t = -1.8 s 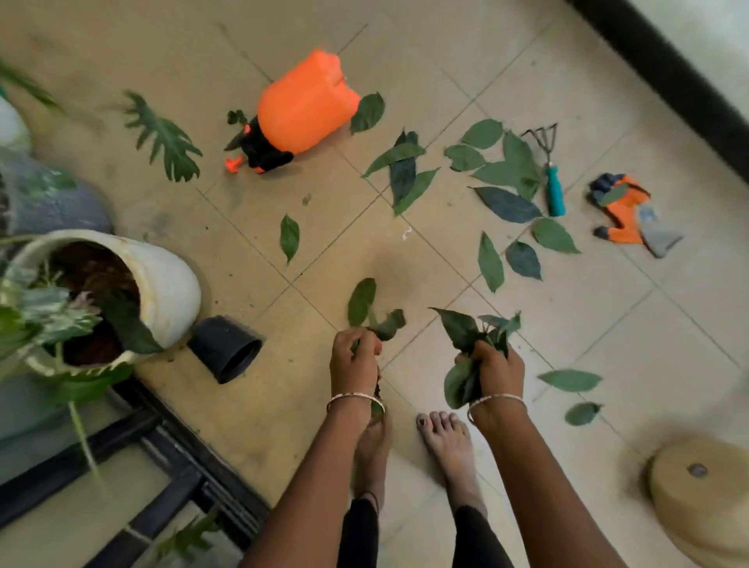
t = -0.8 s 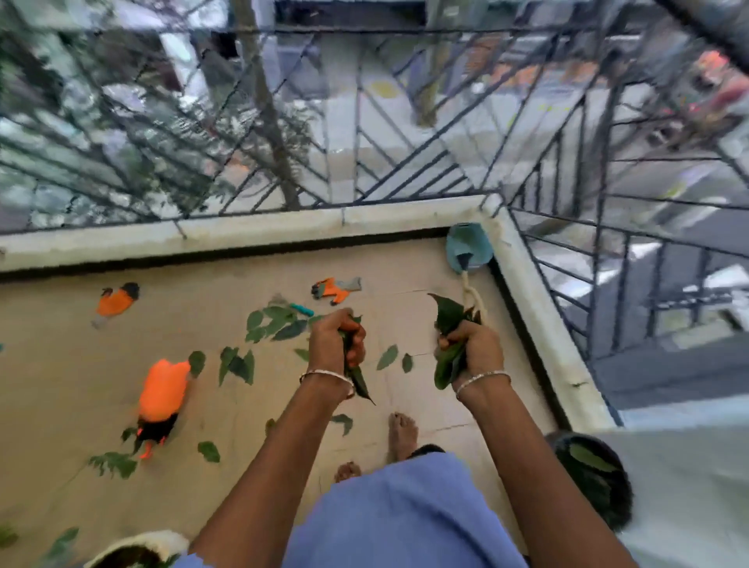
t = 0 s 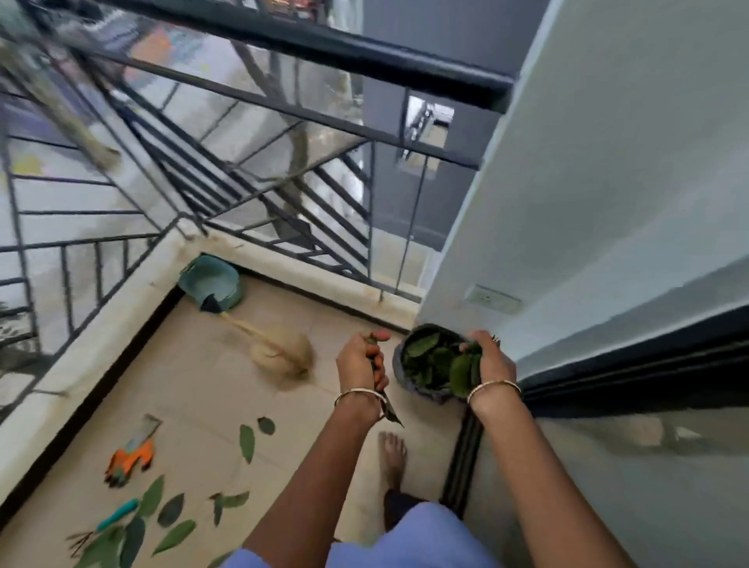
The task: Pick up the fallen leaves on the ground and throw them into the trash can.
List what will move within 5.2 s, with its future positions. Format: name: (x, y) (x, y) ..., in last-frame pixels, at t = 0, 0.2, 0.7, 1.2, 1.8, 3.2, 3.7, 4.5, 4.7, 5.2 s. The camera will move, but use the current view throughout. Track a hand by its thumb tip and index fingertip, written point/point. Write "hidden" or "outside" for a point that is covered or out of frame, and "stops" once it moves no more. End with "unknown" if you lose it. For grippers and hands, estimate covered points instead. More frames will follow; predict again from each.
bunch of green leaves: (382, 392) (408, 373) (413, 339) (427, 347) (421, 353) hidden hidden hidden hidden hidden
bunch of green leaves: (466, 370) (480, 365) (453, 374) (442, 363) (433, 353) hidden hidden hidden hidden hidden
bunch of green leaves: hidden hidden hidden hidden (264, 542) (264, 542) (264, 542) (242, 542) (224, 538) (228, 500)
left hand: (370, 353)/(386, 343) (398, 338)/(402, 338) (412, 335)/(416, 334) (424, 337)/(431, 338) (393, 361)/(402, 359) outside (257, 541)/outside (239, 554)/(233, 552) (220, 546)/(212, 538) (227, 491)/(214, 507)
right hand: (466, 331)/(461, 342) (481, 343)/(481, 348) (457, 350)/(458, 364) (452, 340)/(448, 356) (446, 378)/(446, 370) (227, 479)/(217, 488) (249, 465)/(247, 473) (253, 457)/(251, 453) (242, 456)/(251, 437) (237, 453)/(246, 428)

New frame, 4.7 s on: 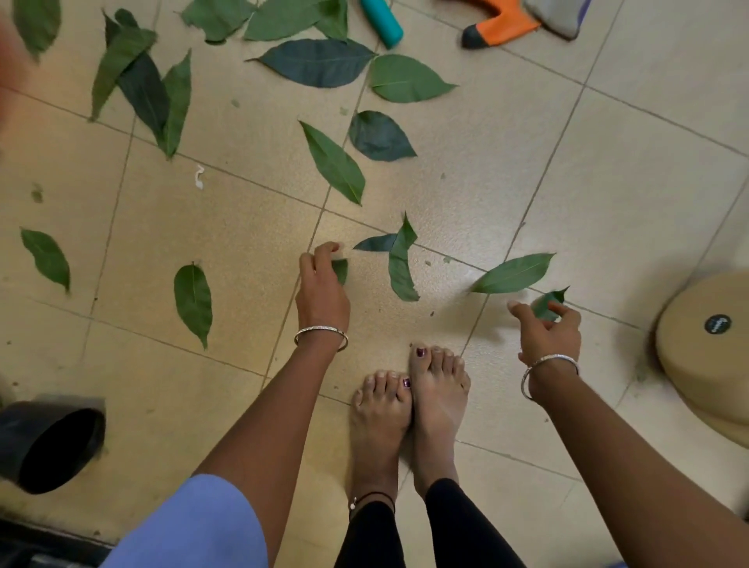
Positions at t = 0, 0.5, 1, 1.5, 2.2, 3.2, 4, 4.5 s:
bunch of green leaves: (338, 271) (398, 252) (350, 264) (187, 367) (204, 292) hidden hidden hidden
bunch of green leaves: (548, 306) (519, 269) (508, 292) (409, 157) (354, 153) hidden hidden hidden
left hand: (328, 278)/(340, 256) (420, 255)/(390, 232) (347, 272)/(345, 271) (142, 330)/(140, 342) (206, 292)/(187, 302) unknown
right hand: (511, 300)/(543, 303) (493, 260)/(543, 267) (508, 286)/(509, 289) (377, 156)/(388, 171) (302, 162)/(360, 135) unknown

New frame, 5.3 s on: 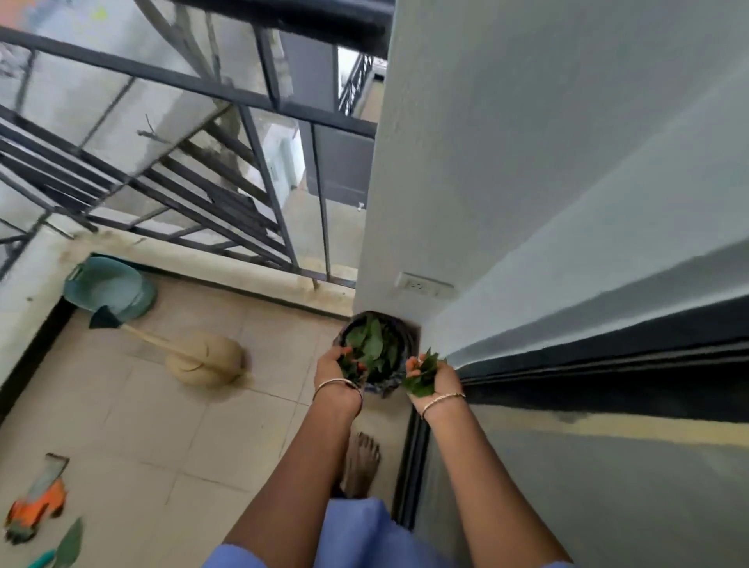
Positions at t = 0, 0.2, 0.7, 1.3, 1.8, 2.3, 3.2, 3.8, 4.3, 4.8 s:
bunch of green leaves: (351, 367) (356, 354) (359, 344) (361, 339) hidden hidden hidden hidden hidden hidden
bunch of green leaves: (421, 375) (404, 369) (383, 354) (378, 344) hidden hidden hidden hidden hidden hidden
left hand: (349, 355)/(357, 354) (353, 342)/(355, 340) (354, 330)/(363, 334) (332, 349)/(341, 346) (282, 351)/(299, 341) outside outside outside outside outside
right hand: (422, 365)/(424, 361) (407, 363)/(408, 359) (383, 342)/(379, 344) (394, 369)/(390, 358) (365, 336)/(345, 328) (91, 416)/(36, 424) outside outside outside (9, 541)/(23, 519)

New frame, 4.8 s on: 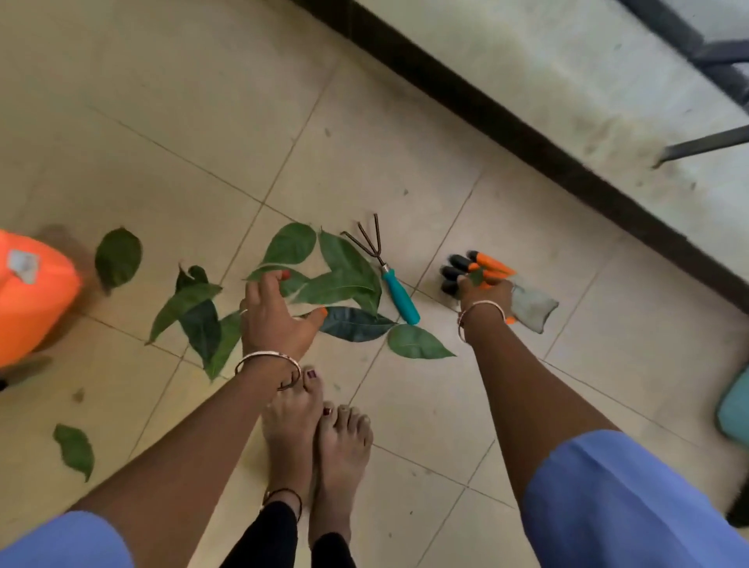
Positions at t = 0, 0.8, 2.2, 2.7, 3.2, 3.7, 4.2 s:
bunch of green leaves: (284, 267) (285, 268) (277, 321) outside hidden hidden hidden
bunch of green leaves: (355, 314) (387, 340) (369, 328) (367, 523) hidden hidden hidden
left hand: (322, 313)/(289, 280) (320, 310)/(278, 242) (264, 326)/(264, 306) outside unknown
right hand: (459, 276)/(476, 278) (354, 348)/(412, 332) (350, 338)/(355, 342) outside/(373, 495) unknown

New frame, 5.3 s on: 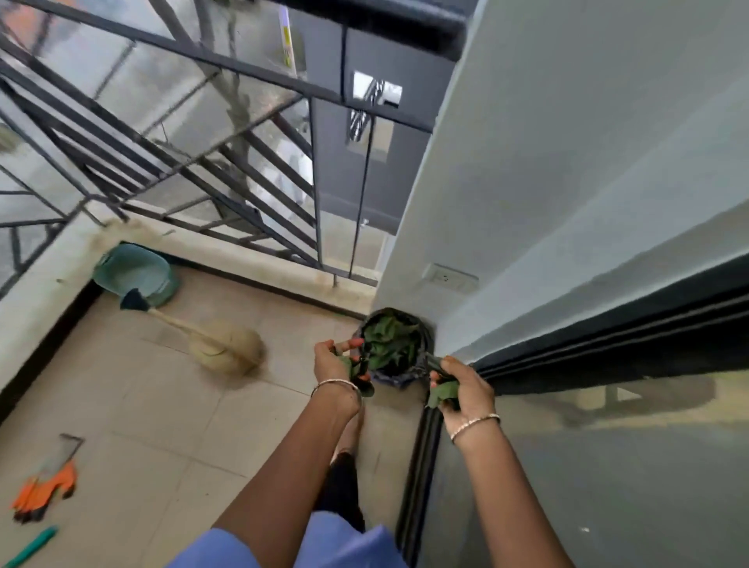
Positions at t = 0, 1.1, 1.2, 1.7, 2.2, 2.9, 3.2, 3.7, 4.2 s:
bunch of green leaves: (355, 365) (382, 333) (382, 333) (382, 333) (382, 333) hidden hidden hidden hidden
bunch of green leaves: (441, 385) (397, 331) (397, 331) (397, 331) (397, 331) hidden hidden hidden hidden
left hand: (333, 344)/(361, 345) (373, 334)/(374, 328) (370, 342)/(371, 332) (372, 351)/(375, 346) (366, 354)/(372, 351) (307, 390)/(319, 379) (144, 486)/(150, 471) outside unknown
right hand: (440, 368)/(445, 365) (417, 327)/(410, 328) (414, 334)/(414, 333) (388, 365)/(386, 355) (408, 364)/(407, 356) (391, 371)/(377, 357) (259, 407)/(224, 404) outside unknown

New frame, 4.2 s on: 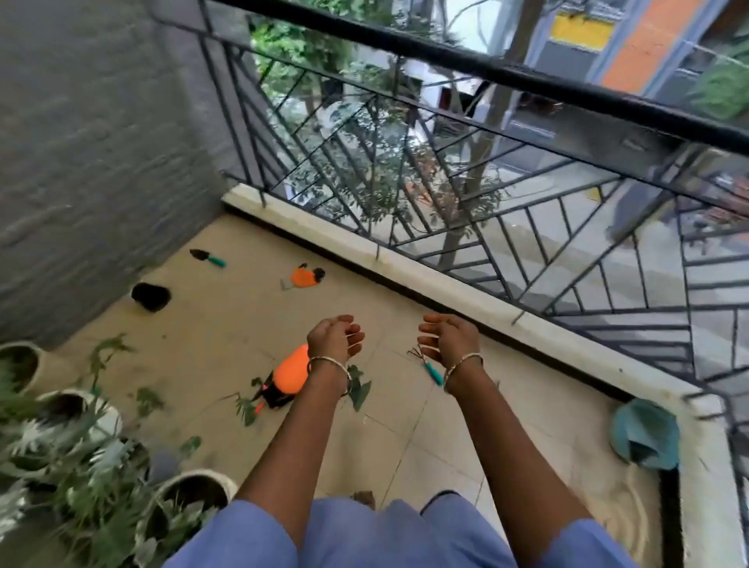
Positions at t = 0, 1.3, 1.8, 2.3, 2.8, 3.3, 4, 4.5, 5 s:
bunch of green leaves: (295, 442) (295, 442) (295, 442) (311, 429) (348, 397) (356, 382) (353, 394) (348, 374) (334, 322)
bunch of green leaves: (357, 388) (357, 388) (357, 388) (347, 386) (357, 386) (364, 350) (359, 376) (364, 336) (360, 277)
left hand: (344, 329)/(354, 322) (314, 426)/(309, 425) (314, 423)/(292, 437) (314, 432)/(309, 429) (365, 393)/(348, 395) (362, 385)/(345, 381) (349, 394)/(349, 395) (347, 381)/(344, 369) (309, 316)/(320, 309)
right hand: (440, 331)/(424, 321) (362, 356)/(355, 359) (343, 373)/(338, 354) (353, 389)/(331, 371) (359, 384)/(351, 376) (365, 355)/(364, 357) (367, 374)/(365, 372) (361, 347)/(362, 345) (370, 292)/(361, 289)

